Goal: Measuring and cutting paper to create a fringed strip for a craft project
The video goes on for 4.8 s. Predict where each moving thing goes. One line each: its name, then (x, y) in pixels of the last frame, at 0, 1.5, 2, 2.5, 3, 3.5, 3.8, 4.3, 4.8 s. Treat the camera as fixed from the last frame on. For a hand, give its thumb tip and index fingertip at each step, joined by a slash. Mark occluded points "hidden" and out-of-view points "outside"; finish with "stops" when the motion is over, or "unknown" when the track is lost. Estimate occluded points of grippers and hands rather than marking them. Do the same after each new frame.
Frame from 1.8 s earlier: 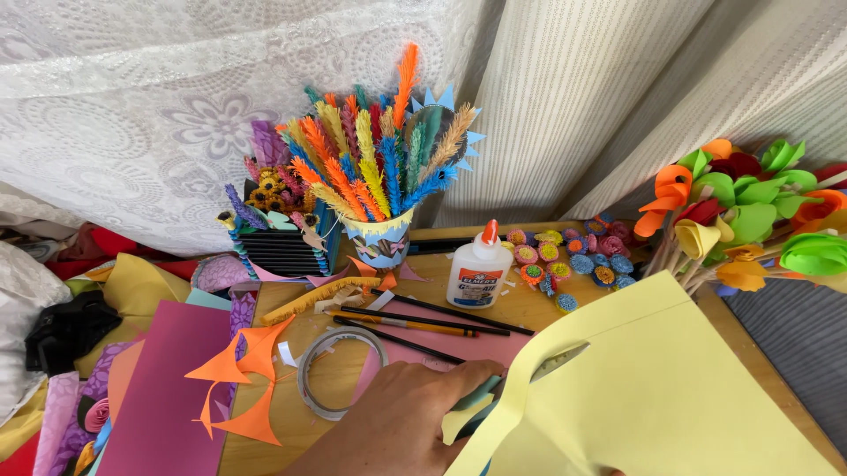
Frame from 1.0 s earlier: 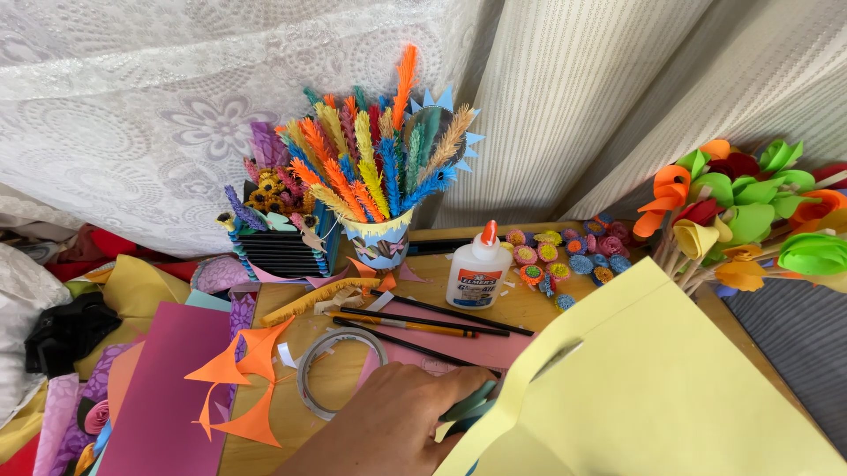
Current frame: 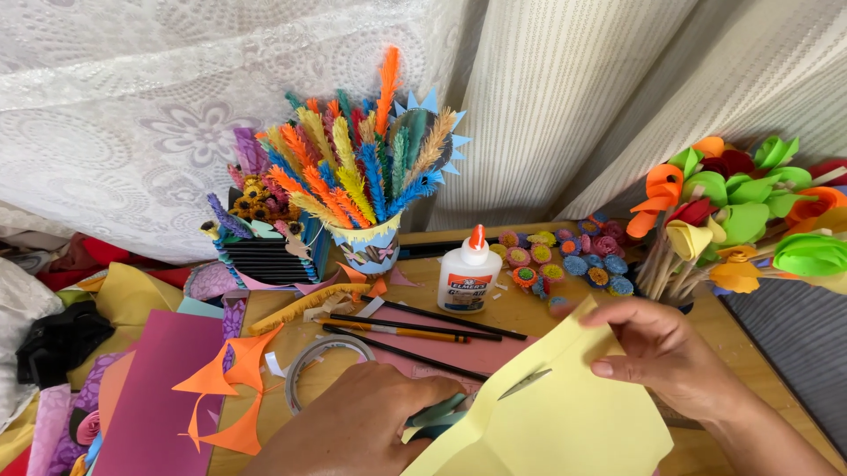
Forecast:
teal-handled scissors: (476, 405) (509, 396) (511, 394) (514, 396) (513, 397) (516, 399) (523, 397) (516, 399) (530, 396)
yellow paper sheet: (562, 410) (612, 432) (620, 448) (618, 447) (616, 446) (611, 447) (614, 447) (613, 447) (620, 455)
left hand: (430, 443)/(480, 408) (478, 432)/(494, 407) (471, 436)/(489, 395) (473, 439)/(502, 387) (464, 435)/(493, 396) (475, 443)/(505, 388) (487, 440)/(514, 378) (479, 430)/(509, 378) (496, 436)/(527, 375)
right hand: (595, 370)/(586, 328) (603, 381)/(596, 340) (597, 388)/(595, 350) (592, 396)/(591, 346) (590, 395)/(588, 348) (603, 393)/(595, 358) (601, 395)/(593, 362) (601, 391)/(591, 358) (594, 403)/(584, 368)

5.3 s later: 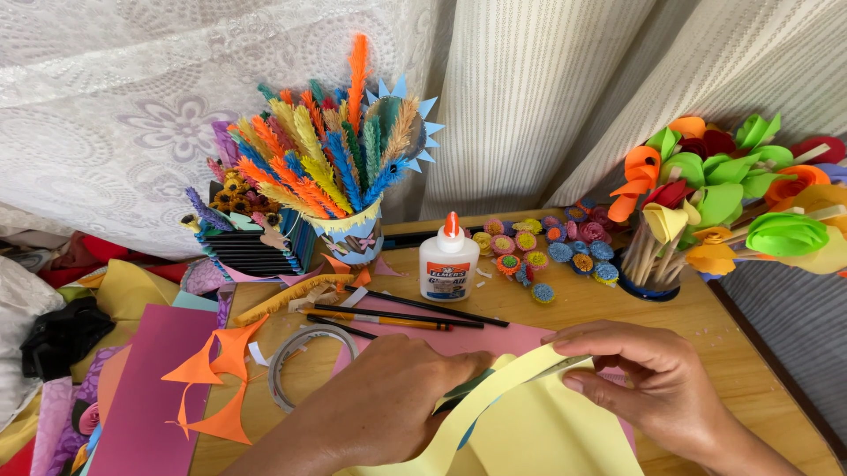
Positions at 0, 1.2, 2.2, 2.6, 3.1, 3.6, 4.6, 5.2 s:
teal-handled scissors: (500, 381) (472, 308) (448, 282) (432, 287) (436, 303) (428, 320) (457, 335) (455, 335)
yellow paper sheet: (553, 430) (568, 415) stops
yellow paper strip: hidden (606, 348) (540, 394) (592, 339) (590, 360) (594, 338) (616, 316) (611, 318)
left hand: (463, 411)/(499, 363) (489, 370)/(459, 338) (489, 336)/(469, 282) (472, 326)/(450, 291) (467, 336)/(446, 308) (472, 358)/(439, 301) (467, 395)/(412, 366) (464, 396)/(461, 342)
right hand: (570, 386)/(559, 351) (664, 345)/(676, 243) (499, 337)/(484, 307) (613, 291)/(501, 284) (488, 353)/(481, 311) (496, 314)/(494, 290) (522, 290)/(531, 267) (518, 292)/(527, 265)

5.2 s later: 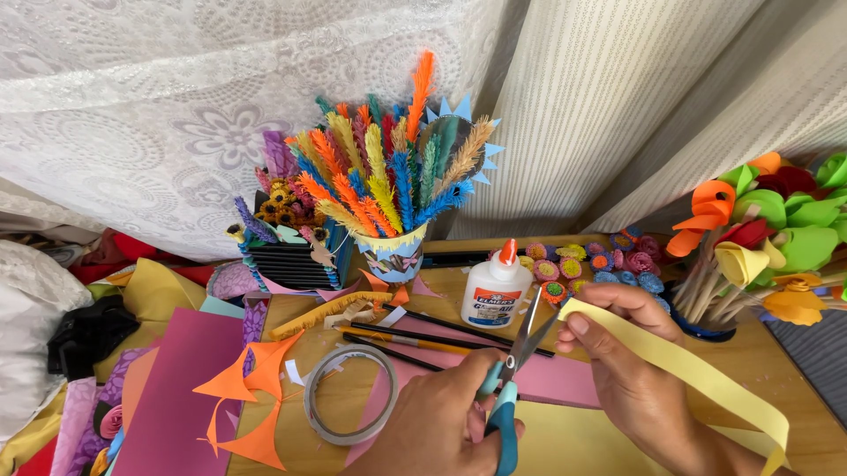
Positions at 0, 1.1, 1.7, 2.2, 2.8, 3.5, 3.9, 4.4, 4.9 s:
yellow paper strip: (686, 362) (663, 383) stops
left hand: (520, 436)/(514, 375) (511, 438)/(524, 379) (504, 441)/(523, 376) (504, 443)/(518, 387) (497, 441)/(514, 386) (497, 441)/(510, 394) (499, 442)/(504, 407) stops
right hand: (578, 325)/(587, 297) (556, 352)/(564, 322) (557, 351)/(565, 323) (559, 346)/(563, 324) (558, 345)/(564, 327) stops

